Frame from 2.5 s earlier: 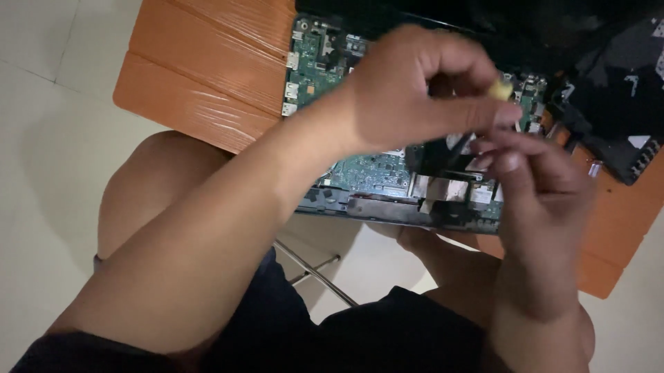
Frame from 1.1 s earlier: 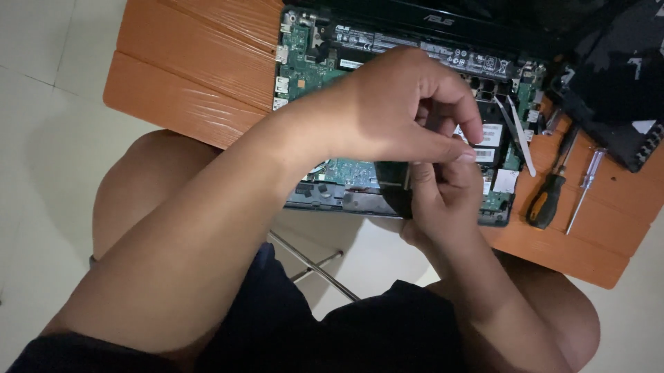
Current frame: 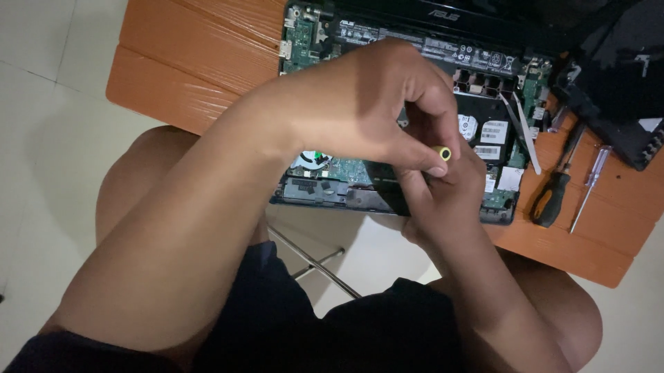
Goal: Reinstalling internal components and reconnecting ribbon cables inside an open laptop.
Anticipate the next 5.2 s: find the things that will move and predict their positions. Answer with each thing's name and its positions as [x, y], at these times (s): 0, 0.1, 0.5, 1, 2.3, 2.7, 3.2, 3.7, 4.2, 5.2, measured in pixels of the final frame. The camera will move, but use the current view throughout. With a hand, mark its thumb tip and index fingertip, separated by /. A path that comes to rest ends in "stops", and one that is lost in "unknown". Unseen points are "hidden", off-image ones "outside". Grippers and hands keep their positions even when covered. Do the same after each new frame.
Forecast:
small black screwdriver with yellow cap: [444, 154] [443, 152] [444, 154] [444, 151] [446, 157] [446, 152] [445, 153] [445, 151] [440, 152] [454, 144]
left hand: [437, 175]/[446, 158] [434, 169]/[446, 156] [434, 171]/[445, 156] [437, 167]/[441, 155] [438, 175]/[449, 163] [442, 173]/[447, 157] [440, 178]/[443, 154] [442, 180]/[442, 156] [434, 175]/[435, 153] [455, 165]/[455, 149]
right hand: [400, 154]/[408, 139] [400, 154]/[399, 121] [399, 154]/[407, 135] [401, 155]/[407, 130] [399, 156]/[410, 132] [398, 158]/[411, 120] [400, 151]/[407, 134] [402, 151]/[409, 148] [391, 160]/[401, 138] [410, 173]/[424, 136]

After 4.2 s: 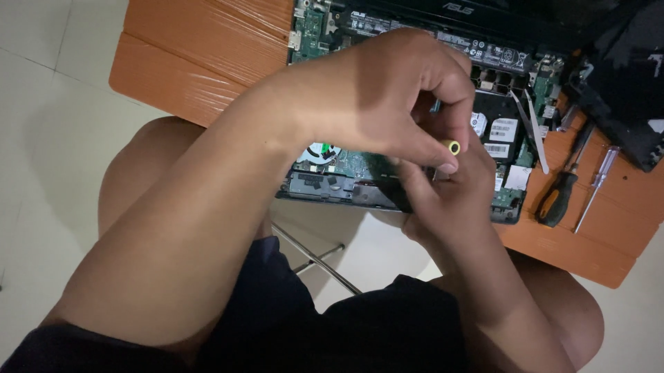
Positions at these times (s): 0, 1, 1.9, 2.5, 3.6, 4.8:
small black screwdriver with yellow cap: [452, 148] [469, 139] [441, 104] [439, 107] [437, 81] [432, 89]
left hand: [446, 171]/[447, 149] [469, 161]/[469, 145] [484, 75]/[487, 54] [497, 78]/[492, 67] [496, 28]/[499, 19] [492, 34]/[475, 45]
right hand: [400, 155]/[411, 133] [420, 169]/[435, 131] [630, 194]/[632, 188] [614, 183]/[620, 180] [408, 204]/[412, 181] [407, 196]/[408, 184]

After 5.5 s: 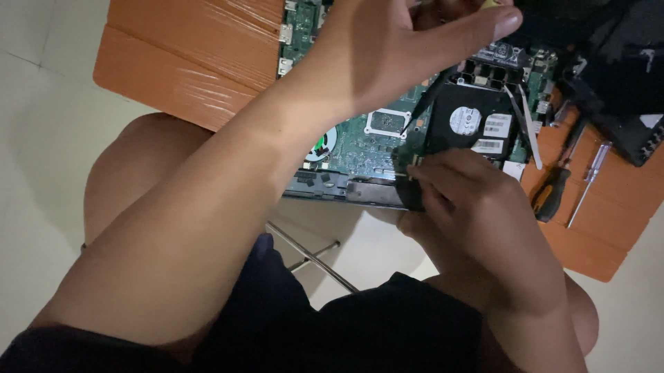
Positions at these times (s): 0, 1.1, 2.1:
small black screwdriver with yellow cap: [444, 77] [494, 136] [493, 138]
left hand: [509, 25]/[494, 28] [491, 157]/[504, 140] [493, 159]/[502, 143]
right hand: [410, 219]/[412, 175] [438, 160]/[440, 155] [437, 157]/[437, 160]

